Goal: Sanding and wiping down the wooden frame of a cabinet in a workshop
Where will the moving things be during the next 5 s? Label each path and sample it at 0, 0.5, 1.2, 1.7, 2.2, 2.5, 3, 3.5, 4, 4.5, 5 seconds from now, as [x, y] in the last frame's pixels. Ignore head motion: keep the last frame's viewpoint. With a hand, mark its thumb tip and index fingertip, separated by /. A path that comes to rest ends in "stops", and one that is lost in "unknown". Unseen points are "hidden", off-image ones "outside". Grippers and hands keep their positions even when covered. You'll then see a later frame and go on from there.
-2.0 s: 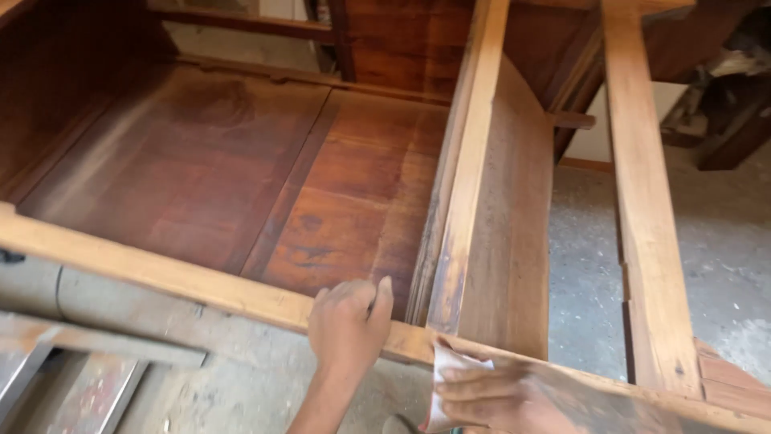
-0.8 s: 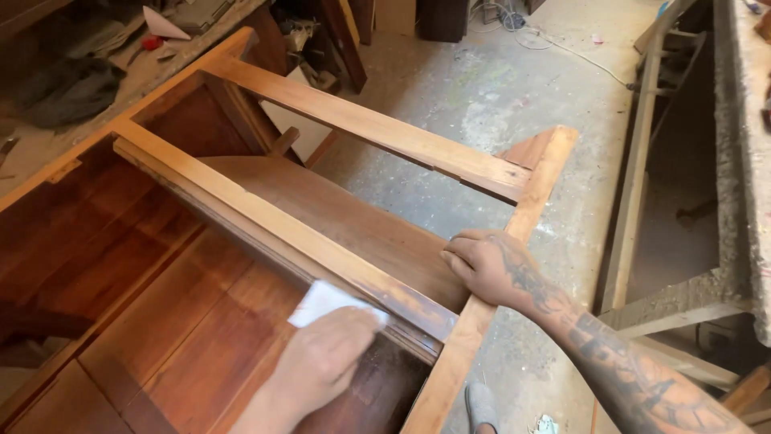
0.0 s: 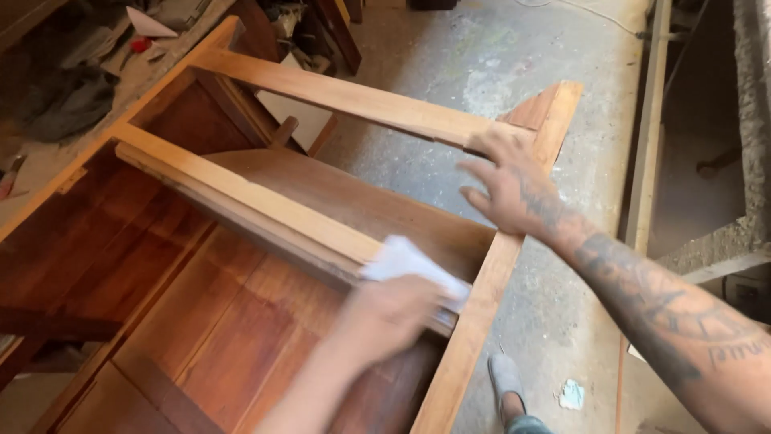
folded white sandpaper: [412, 272] [365, 252] [353, 258] [465, 302] [349, 257] [388, 271] [415, 274] [457, 297] [366, 261] [461, 294] [358, 253]
left hand: [430, 299]/[445, 294] [407, 281]/[422, 278] [399, 289]/[410, 284] [473, 322]/[482, 333] [391, 284]/[401, 283] [423, 307]/[438, 310] [432, 302]/[445, 303] [477, 329]/[484, 332] [412, 293]/[421, 297] [480, 337]/[496, 329] [400, 280]/[410, 281]
right hand: [465, 192]/[464, 169] [472, 168]/[479, 124] [488, 165]/[477, 129] [488, 166]/[478, 123] stops

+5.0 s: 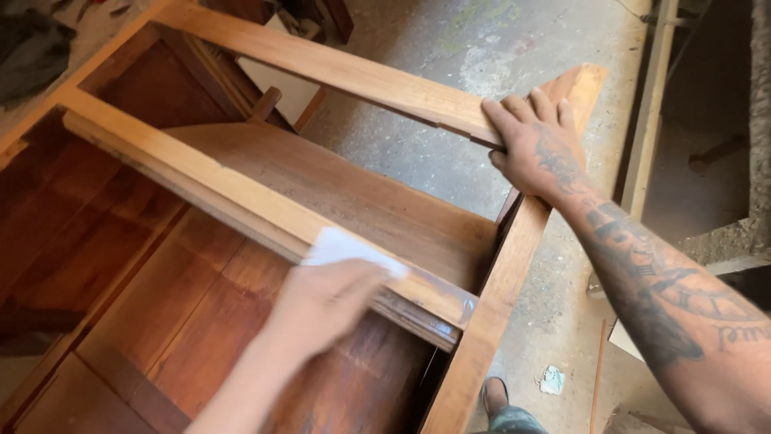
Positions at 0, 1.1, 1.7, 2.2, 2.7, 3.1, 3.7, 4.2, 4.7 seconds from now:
folded white sandpaper: [352, 254] [340, 259] [452, 303] [333, 256] [421, 302] [444, 303] [359, 253] [446, 293] [414, 278]
left hand: [399, 287]/[410, 286] [380, 292]/[396, 286] [462, 356]/[473, 340] [374, 284]/[389, 285] [433, 328]/[448, 318] [475, 345]/[479, 326] [403, 283]/[415, 275] [469, 318]/[476, 321] [430, 299]/[453, 287]

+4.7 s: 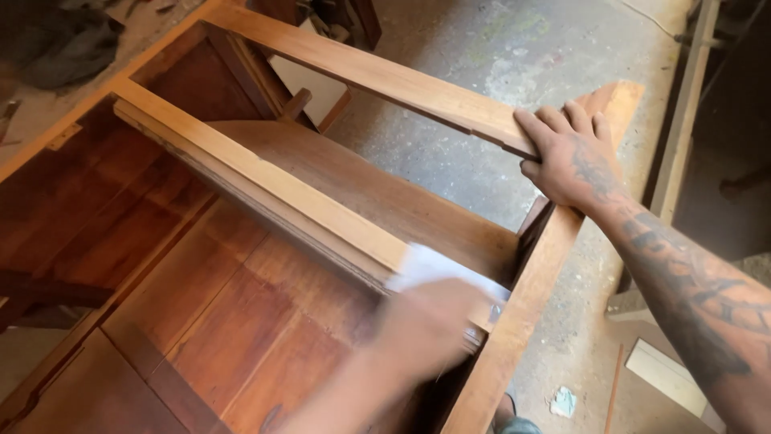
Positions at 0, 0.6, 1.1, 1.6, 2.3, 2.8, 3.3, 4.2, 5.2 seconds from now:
folded white sandpaper: [443, 277] [319, 225] [409, 275] [462, 299] [390, 264] [467, 291] [453, 293] [467, 291] [388, 350]
left hand: [458, 300]/[482, 289] [364, 247]/[374, 248] [423, 294]/[440, 298] [477, 329]/[490, 328] [408, 274]/[419, 276] [472, 322]/[488, 322] [459, 307]/[481, 310] [471, 308]/[479, 313] [397, 337]/[404, 334]
right hand: [528, 161]/[521, 113] [527, 162]/[522, 114] [528, 159]/[523, 113] [524, 160]/[520, 110] [528, 160]/[524, 111] [527, 160]/[522, 113] [529, 159]/[522, 113] [529, 159]/[521, 114] [441, 304]/[438, 227]

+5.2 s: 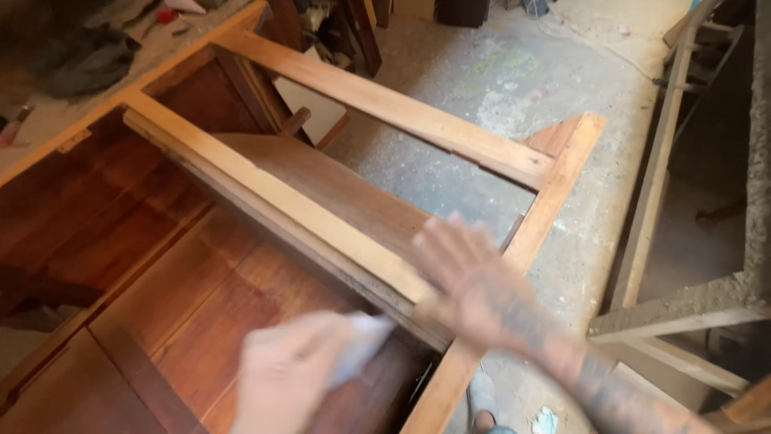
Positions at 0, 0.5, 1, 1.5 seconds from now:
folded white sandpaper: [359, 344] [496, 401] [511, 411] [491, 380]
left hand: [368, 333]/[374, 331] outside [458, 311]/[421, 305] [453, 308]/[416, 301]
right hand: [415, 314]/[414, 243] [487, 393]/[492, 331] [506, 425]/[502, 357] [484, 405]/[480, 353]

